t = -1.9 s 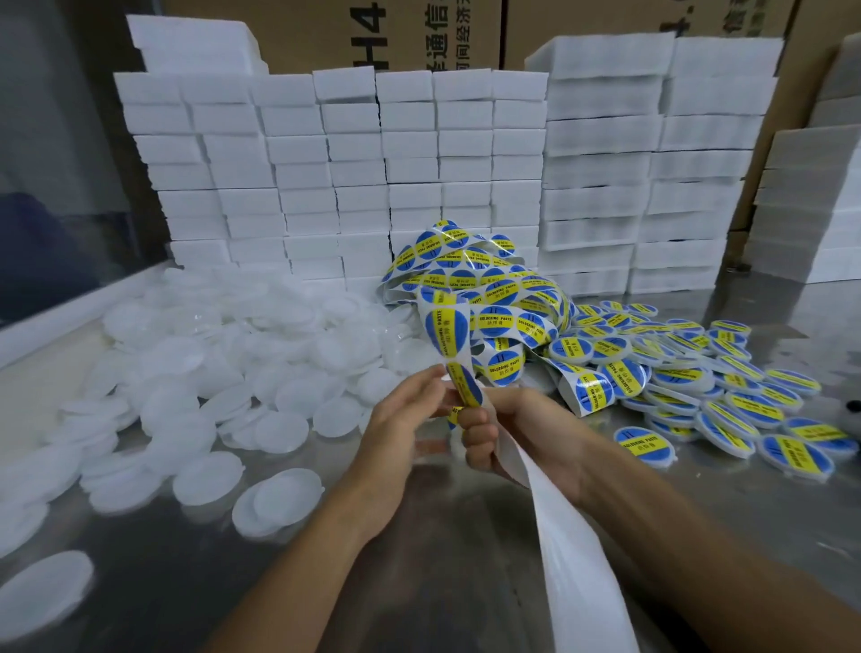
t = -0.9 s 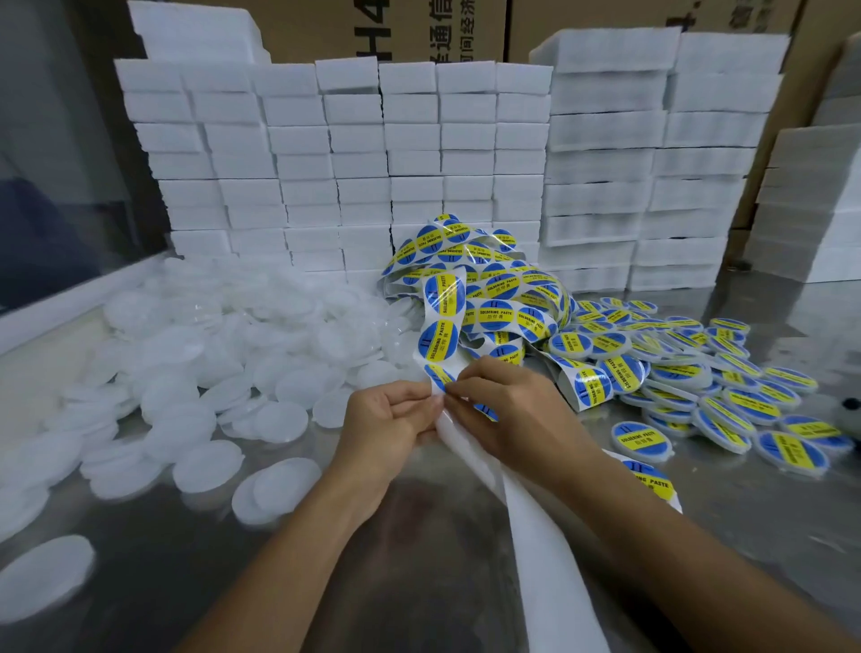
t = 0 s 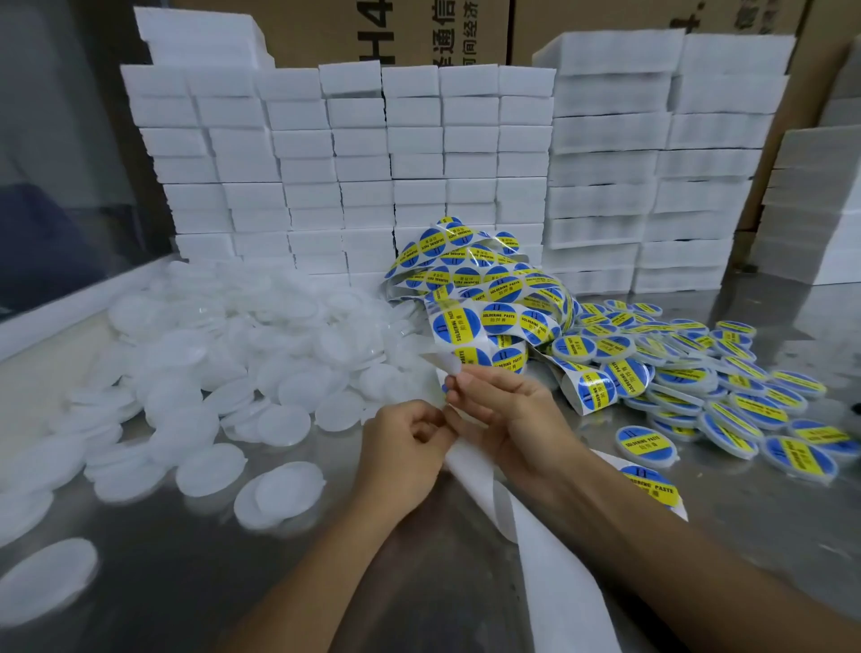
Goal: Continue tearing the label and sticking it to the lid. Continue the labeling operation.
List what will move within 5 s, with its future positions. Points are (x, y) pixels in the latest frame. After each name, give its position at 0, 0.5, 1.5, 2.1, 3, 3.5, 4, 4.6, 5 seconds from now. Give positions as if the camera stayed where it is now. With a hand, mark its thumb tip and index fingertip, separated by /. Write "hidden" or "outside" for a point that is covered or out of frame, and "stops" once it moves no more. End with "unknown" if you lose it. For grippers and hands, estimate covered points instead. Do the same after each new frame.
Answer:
long backing strip of blue and yellow labels: (457, 366) (454, 344) stops
round blue and yellow label: (443, 364) (435, 395) (443, 381) (473, 346) (452, 368) (444, 374) (449, 377) (452, 374) (460, 386)
white round plastic lid: hidden hidden (401, 419) (448, 393) (434, 376) (442, 377) (447, 378) (452, 376) (460, 387)
round blue and yellow label: (470, 358) (455, 346) stops
left hand: (451, 423)/(450, 431) (402, 421)/(392, 396) (422, 429)/(396, 410) (464, 412)/(452, 389) (421, 384)/(416, 376) (426, 386)/(419, 378) (431, 388)/(422, 377) (440, 393)/(429, 386) (451, 397)/(441, 390)
right hand: (455, 380)/(452, 374) (448, 399)/(445, 383) (452, 389)/(462, 384) (456, 388)/(483, 361) (473, 372)/(468, 365) (467, 378)/(466, 372) (468, 380)/(468, 376) (453, 383)/(458, 361) (479, 370)/(472, 385)

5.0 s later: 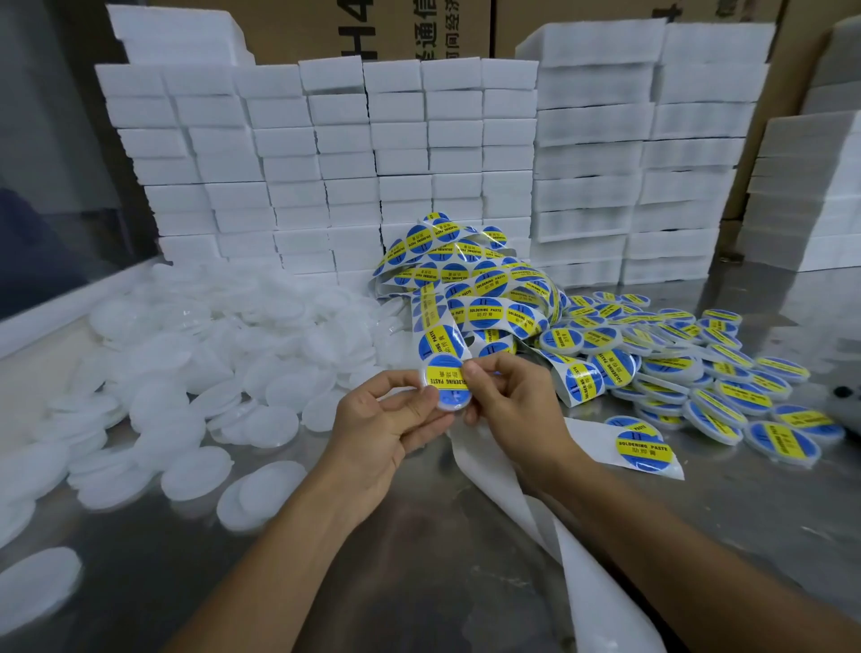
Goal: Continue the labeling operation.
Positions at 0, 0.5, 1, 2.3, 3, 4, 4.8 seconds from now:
long backing strip of blue and yellow labels: (441, 345) (441, 345) (441, 345) (431, 400) (437, 388) (424, 382) (443, 375)
round blue and yellow label: (447, 381) (457, 392) (456, 394) (493, 344) hidden hidden hidden
white round plastic lid: (447, 382) (457, 394) (456, 396) (493, 345) hidden hidden hidden
round blue and yellow label: (441, 346) (441, 346) (441, 346) (432, 406) (440, 385) (429, 396) (448, 354)
round blue and yellow label: hidden hidden hidden (427, 368) (426, 356) (422, 371) (449, 363)
left hand: (436, 393)/(427, 386) (456, 404)/(449, 403) (444, 397)/(439, 407) (417, 391)/(401, 392) (435, 420)/(430, 376) (437, 409)/(433, 387) (434, 420)/(420, 420)
right hand: (466, 365)/(460, 380) (463, 365)/(464, 395) (459, 364)/(463, 400) (506, 345)/(508, 336) (614, 325)/(613, 320) (443, 408)/(437, 403) (469, 364)/(463, 358)

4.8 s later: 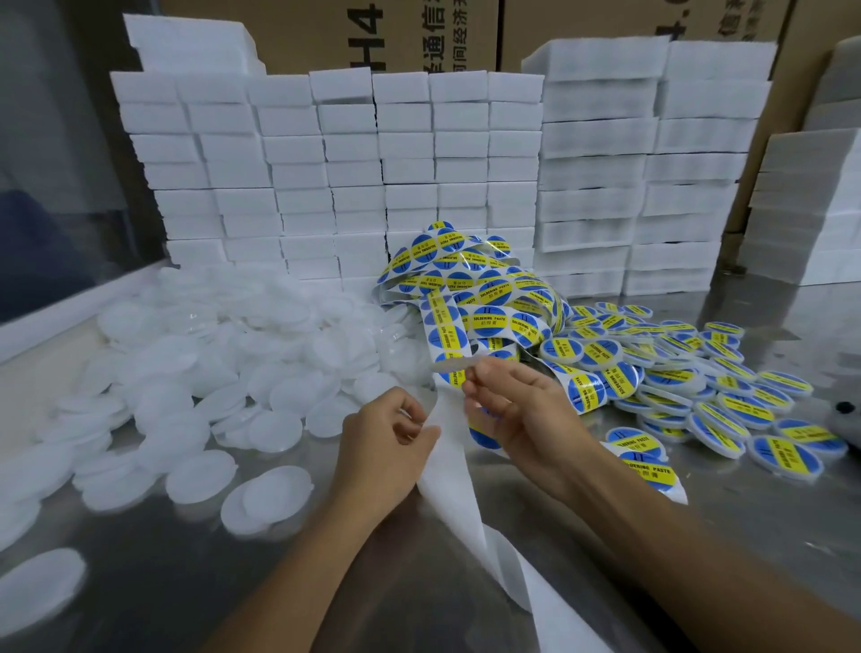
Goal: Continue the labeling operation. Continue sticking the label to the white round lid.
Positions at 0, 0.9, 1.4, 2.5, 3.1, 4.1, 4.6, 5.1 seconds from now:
long backing strip of blue and yellow labels: (449, 384) (433, 358) stops
round blue and yellow label: (457, 364) (440, 394) (440, 389) (435, 382) (427, 380) (439, 385) (443, 383) (451, 396)
white round plastic lid: hidden (386, 425) (383, 428) (419, 383) (424, 383) (436, 385) (440, 385) (449, 397)
round blue and yellow label: (453, 372) (433, 354) stops
white round plastic lid: hidden (301, 458) hidden hidden hidden (322, 449) stops
left hand: (437, 427)/(424, 427) (415, 455)/(396, 431) (376, 439)/(358, 411) (403, 389)/(409, 376) (409, 385)/(411, 374) (418, 386)/(425, 372) (423, 389)/(430, 372) (431, 404)/(445, 377)
right hand: (473, 373)/(468, 367) (451, 403)/(445, 389) (451, 397)/(449, 385) (452, 390)/(445, 382) (449, 389)/(438, 386) (455, 386)/(444, 394) (445, 393)/(451, 388) (467, 385)/(464, 408)

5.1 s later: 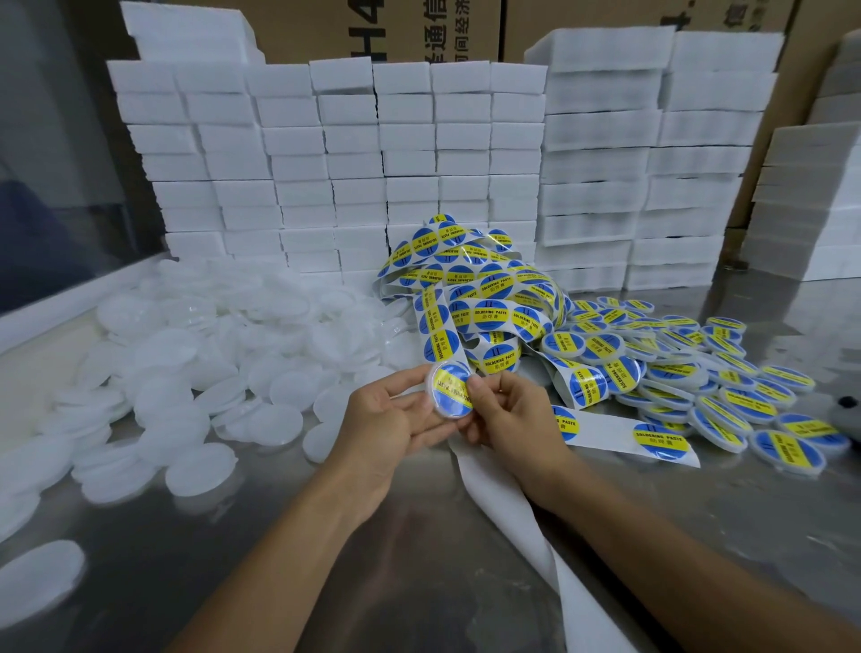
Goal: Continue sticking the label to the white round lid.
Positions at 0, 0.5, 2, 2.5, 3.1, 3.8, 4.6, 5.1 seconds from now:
long backing strip of blue and yellow labels: (443, 347) (443, 347) (431, 384) (444, 390) (444, 378) (445, 377) stops
round blue and yellow label: (452, 389) (457, 397) (471, 372) (468, 366) hidden hidden hidden hidden
white round plastic lid: (451, 390) (456, 397) (470, 373) (468, 368) hidden hidden hidden hidden
round blue and yellow label: (443, 347) (443, 347) (431, 387) (443, 379) (444, 373) (444, 369) (449, 368) (453, 370)
left hand: (432, 397)/(447, 370) (436, 396)/(453, 374) (432, 396)/(419, 390) (433, 420)/(433, 414) (426, 417)/(432, 413) (428, 415)/(436, 402) (433, 412)/(452, 389) (435, 412)/(454, 390)
right hand: (469, 379)/(465, 402) (471, 374)/(474, 411) (475, 374)/(470, 388) (477, 365)/(472, 371) (593, 331)/(606, 311) (545, 346)/(538, 329) (457, 391)/(456, 388) (461, 389)/(465, 390)

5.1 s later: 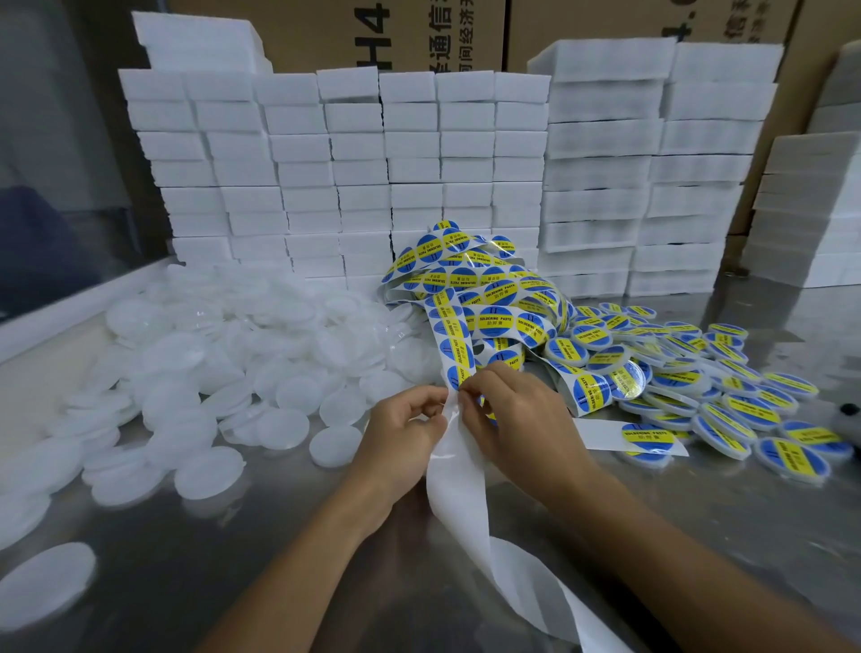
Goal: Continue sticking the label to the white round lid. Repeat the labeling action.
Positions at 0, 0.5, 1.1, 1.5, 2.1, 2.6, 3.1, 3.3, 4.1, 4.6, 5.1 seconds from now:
long backing strip of blue and yellow labels: (457, 380) (455, 377) (438, 353) stops
round blue and yellow label: (460, 376) (507, 353) (441, 388) (453, 383) (452, 375) (463, 352) (481, 356) (482, 355) (446, 382) (441, 386) (444, 389)
white round plastic lid: (335, 446) (335, 446) (335, 446) (335, 446) (390, 428) (407, 405) (444, 396) (447, 392) stops
left hand: (441, 417)/(459, 395) (421, 420)/(432, 403) (424, 394)/(433, 398) (433, 395)/(435, 381) (378, 439)/(361, 426) (409, 408)/(396, 389) (434, 398)/(421, 374) (429, 400)/(426, 387) stops
right hand: (466, 394)/(470, 396) (530, 362)/(522, 379) (462, 398)/(461, 387) (469, 387)/(467, 388) (462, 382)/(464, 386) (453, 385)/(463, 363) (453, 404)/(475, 361) (456, 400)/(479, 362) (466, 383)/(456, 384) (464, 387)/(452, 386) (462, 389)/(454, 396)

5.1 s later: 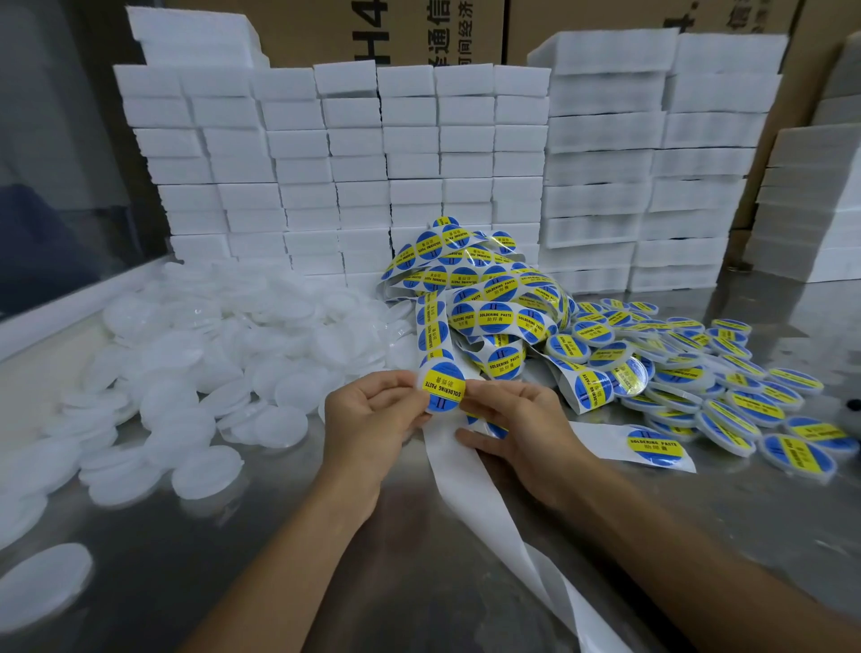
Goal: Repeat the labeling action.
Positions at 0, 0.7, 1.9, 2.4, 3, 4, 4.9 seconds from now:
long backing strip of blue and yellow labels: (435, 346) (435, 346) (435, 346) (435, 346) (435, 346) (435, 346) (434, 376)
round blue and yellow label: (444, 386) (443, 382) (478, 412) (468, 403) (435, 405) (459, 415) (524, 333)
white round plastic lid: (441, 386) (440, 382) (476, 412) (468, 404) (435, 406) (459, 414) (524, 334)
left hand: (424, 395)/(421, 381) (438, 401)/(427, 387) (459, 416)/(465, 388) (441, 402)/(445, 392) (410, 394)/(424, 389) (442, 391)/(452, 395) (450, 413)/(413, 384)
right hand: (462, 387)/(454, 393) (450, 399)/(451, 379) (475, 367)/(487, 394) (457, 385)/(458, 365) (453, 417)/(442, 371) (447, 398)/(452, 388) (537, 354)/(531, 322)

